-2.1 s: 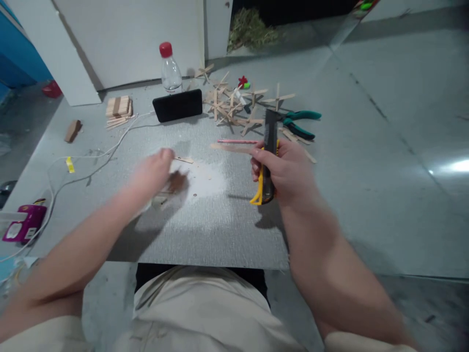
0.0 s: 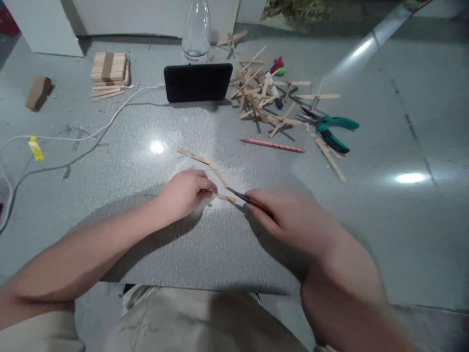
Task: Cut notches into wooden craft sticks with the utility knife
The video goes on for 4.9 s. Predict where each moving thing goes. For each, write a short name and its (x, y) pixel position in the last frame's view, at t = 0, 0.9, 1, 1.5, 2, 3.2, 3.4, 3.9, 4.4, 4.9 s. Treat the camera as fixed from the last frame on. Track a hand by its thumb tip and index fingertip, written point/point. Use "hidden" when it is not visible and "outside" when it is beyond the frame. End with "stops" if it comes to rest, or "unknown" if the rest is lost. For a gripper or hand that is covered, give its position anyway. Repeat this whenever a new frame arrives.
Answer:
yellow and black utility knife: (253, 202) (239, 203) (239, 203) (239, 204) (236, 203) (256, 206) (247, 209) (231, 214) stops
right hand: (249, 207)/(251, 213) (251, 210)/(245, 208) (251, 210)/(245, 209) (253, 210)/(245, 206) (260, 215)/(247, 211) (265, 221)/(260, 215) (248, 219)/(246, 205) (235, 222)/(226, 198) stops

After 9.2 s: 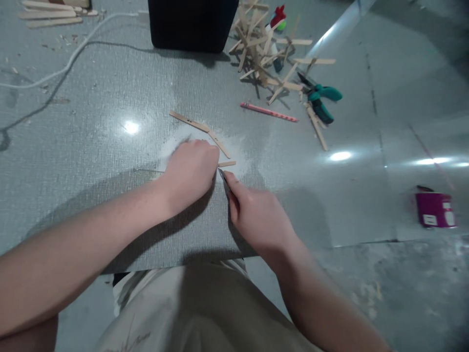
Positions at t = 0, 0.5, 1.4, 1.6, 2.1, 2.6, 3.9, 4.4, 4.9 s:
right hand: (233, 195)/(223, 173) (233, 194)/(226, 171) (232, 186)/(237, 193) (233, 185)/(235, 193) (231, 185)/(235, 192) (232, 185)/(236, 192) (235, 183)/(234, 191) stops

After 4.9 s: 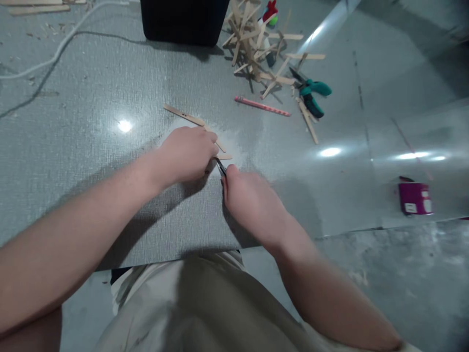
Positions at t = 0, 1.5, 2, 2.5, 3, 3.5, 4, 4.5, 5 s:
yellow and black utility knife: (223, 170) (224, 172) (223, 171) (221, 170) (226, 171) (228, 171) (234, 174) (235, 174) (230, 176)
right hand: (228, 178)/(228, 186) (227, 181)/(229, 189) (228, 180)/(227, 189) (229, 179)/(227, 187) (229, 182)/(230, 189) (228, 180)/(230, 188) (230, 180)/(234, 189) (234, 181)/(240, 193) (231, 185)/(234, 195)

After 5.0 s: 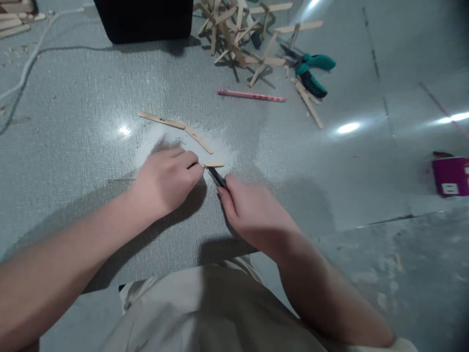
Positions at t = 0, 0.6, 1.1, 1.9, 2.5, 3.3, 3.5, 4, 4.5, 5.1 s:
yellow and black utility knife: (220, 181) (214, 180) (213, 180) (211, 177) (218, 183) (249, 162) (246, 163) (246, 166) (252, 161) (254, 164)
wooden craft stick: (205, 165) (205, 166) (205, 165) (204, 163) (203, 164) (213, 160) (211, 162) (213, 164) (212, 161) (213, 164)
left hand: (187, 168)/(188, 179) (187, 170)/(188, 180) (188, 168)/(188, 178) (192, 167)/(188, 180) (184, 165)/(187, 176) (200, 167)/(207, 167) (200, 168)/(204, 171) (199, 167)/(203, 170) (181, 151)/(192, 147) (200, 168)/(204, 171)
right hand: (221, 190)/(226, 200) (219, 192)/(221, 199) (219, 191)/(221, 199) (230, 198)/(218, 198) (220, 194)/(224, 203) (221, 151)/(223, 168) (219, 153)/(220, 171) (220, 159)/(222, 174) (227, 155)/(227, 165) (223, 166)/(220, 166)

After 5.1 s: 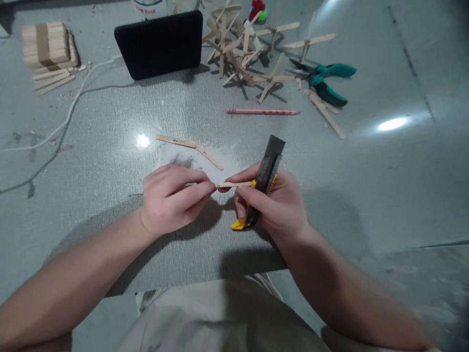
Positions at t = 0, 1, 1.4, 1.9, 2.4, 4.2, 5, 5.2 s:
yellow and black utility knife: (262, 185) (268, 183) (269, 187) (270, 190) (271, 194) (276, 194) (261, 205) (244, 212)
wooden craft stick: (222, 185) (223, 189) (222, 197) (224, 200) (224, 203) (226, 204) (219, 196) (221, 195)
left hand: (209, 189)/(213, 192) (214, 190)/(214, 194) (214, 199)/(210, 200) (212, 204)/(211, 204) (212, 207)/(213, 206) (212, 211)/(202, 216) (215, 198)/(216, 200) (217, 197)/(213, 199)
right hand: (231, 186)/(229, 184) (230, 193)/(231, 193) (229, 202)/(232, 201) (226, 206)/(233, 204) (224, 213)/(232, 211) (240, 204)/(240, 210) (264, 214)/(241, 200) (258, 220)/(231, 202)

